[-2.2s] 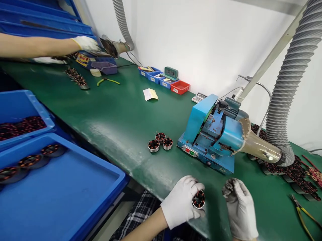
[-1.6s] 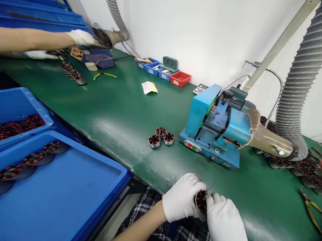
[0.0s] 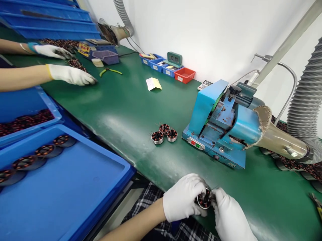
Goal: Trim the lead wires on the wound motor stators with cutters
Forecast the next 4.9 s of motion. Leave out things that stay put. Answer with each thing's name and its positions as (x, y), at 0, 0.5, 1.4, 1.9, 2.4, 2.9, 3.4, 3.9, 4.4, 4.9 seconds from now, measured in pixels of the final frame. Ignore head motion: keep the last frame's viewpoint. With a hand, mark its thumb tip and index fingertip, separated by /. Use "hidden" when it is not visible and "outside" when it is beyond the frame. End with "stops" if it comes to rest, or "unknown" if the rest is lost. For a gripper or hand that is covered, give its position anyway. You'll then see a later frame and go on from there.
copper-wound motor stator: (204, 198) (205, 196) (218, 180) (217, 178) (202, 188) stops
left hand: (209, 217)/(204, 200) (211, 217)/(202, 197) (201, 196)/(193, 199) (206, 195)/(204, 168) (204, 206)/(209, 174) (205, 206)/(208, 174) (205, 203)/(209, 173) (206, 202)/(207, 184) (202, 197)/(208, 182) (206, 201)/(205, 197)
right hand: (214, 199)/(209, 200) (214, 196)/(215, 193) (233, 180)/(236, 178) (209, 185)/(236, 173) (206, 198)/(207, 184) (235, 190)/(234, 189) (209, 183)/(209, 184) (211, 183)/(208, 187) (206, 197)/(202, 194) (210, 193)/(207, 196)

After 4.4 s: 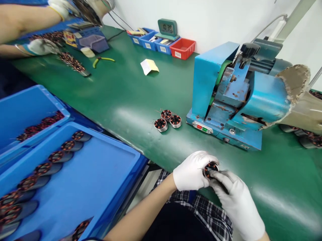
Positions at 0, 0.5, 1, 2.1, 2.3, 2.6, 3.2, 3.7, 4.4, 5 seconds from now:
copper-wound motor stator: (211, 170) (211, 170) (214, 173) (215, 173) (215, 170) (216, 171) (217, 175) (217, 175) (216, 177) (222, 183)
left hand: (213, 181)/(218, 166) (217, 184)/(216, 181) (205, 188)/(211, 185) (219, 190)/(228, 161) (215, 177)/(223, 168) (216, 176)/(219, 174) (217, 176)/(218, 175) (216, 177)/(219, 175) (222, 188)/(220, 167) (220, 205)/(230, 206)
right hand: (216, 180)/(212, 177) (221, 175)/(218, 178) (228, 178)/(224, 173) (218, 181)/(211, 162) (221, 175)/(215, 171) (222, 169)/(222, 181) (233, 172)/(229, 172) (227, 181)/(221, 175) (233, 180)/(222, 176) (233, 181)/(228, 186)

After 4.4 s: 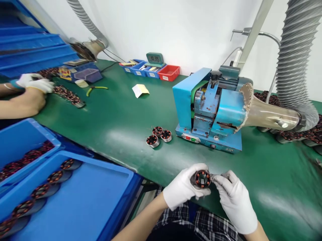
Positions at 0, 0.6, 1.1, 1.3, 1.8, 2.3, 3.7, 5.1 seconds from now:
copper-wound motor stator: (202, 179) (204, 181) (204, 181) (204, 190) (203, 181) (198, 178) (210, 184) (250, 159)
yellow-handled wire cutters: (319, 163) (319, 163) (319, 163) (319, 163) (319, 163) (310, 162) (215, 191) hidden
left hand: (211, 190)/(208, 171) (207, 203)/(214, 202) (208, 199)/(213, 192) (204, 196)/(212, 181) (204, 188)/(209, 176) (200, 187)/(205, 172) (210, 180)/(212, 182) (243, 213)/(240, 170)
right hand: (219, 180)/(210, 179) (218, 180)/(215, 186) (216, 181)/(214, 188) (214, 181)/(213, 187) (209, 177)/(208, 184) (294, 160)/(296, 158) (218, 205)/(217, 201) unknown

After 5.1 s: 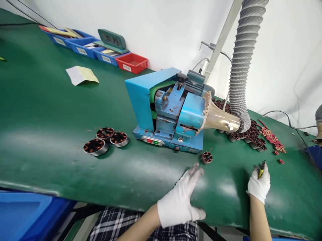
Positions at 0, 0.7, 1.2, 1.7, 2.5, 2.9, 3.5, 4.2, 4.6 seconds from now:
copper-wound motor stator: (207, 158) (218, 138) hidden hidden hidden hidden hidden hidden hidden
copper-wound motor stator: (95, 147) (95, 147) (95, 147) (141, 168) (165, 181) (164, 181) (162, 181) stops
left hand: (198, 208)/(199, 169) (192, 207)/(196, 200) (133, 168)/(131, 155) (141, 176)/(140, 171) (169, 188)/(169, 163) (169, 190)/(169, 163) (166, 191)/(166, 164) (164, 194)/(166, 164) (166, 194)/(166, 168)

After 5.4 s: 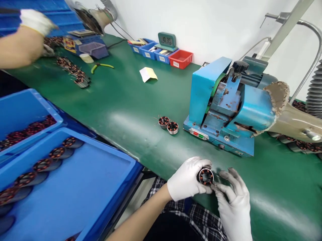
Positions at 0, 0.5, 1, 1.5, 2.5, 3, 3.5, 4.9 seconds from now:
copper-wound motor stator: (206, 177) (197, 176) (202, 178) (204, 178) (204, 180) (205, 180) (200, 176) (212, 185)
left hand: (211, 193)/(212, 168) (189, 188)/(188, 182) (215, 204)/(218, 162) (205, 182)/(209, 179) (205, 181)/(208, 182) (206, 182)/(209, 182) (203, 194)/(204, 170) (210, 196)/(219, 189)
right hand: (216, 184)/(213, 186) (223, 188)/(220, 189) unknown

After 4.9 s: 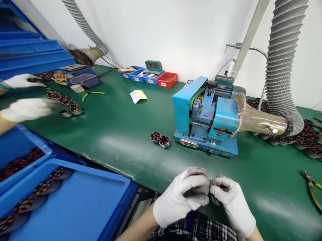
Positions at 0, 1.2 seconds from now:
copper-wound motor stator: (201, 185) (195, 182)
left hand: (201, 196)/(207, 187) (199, 192)/(199, 171)

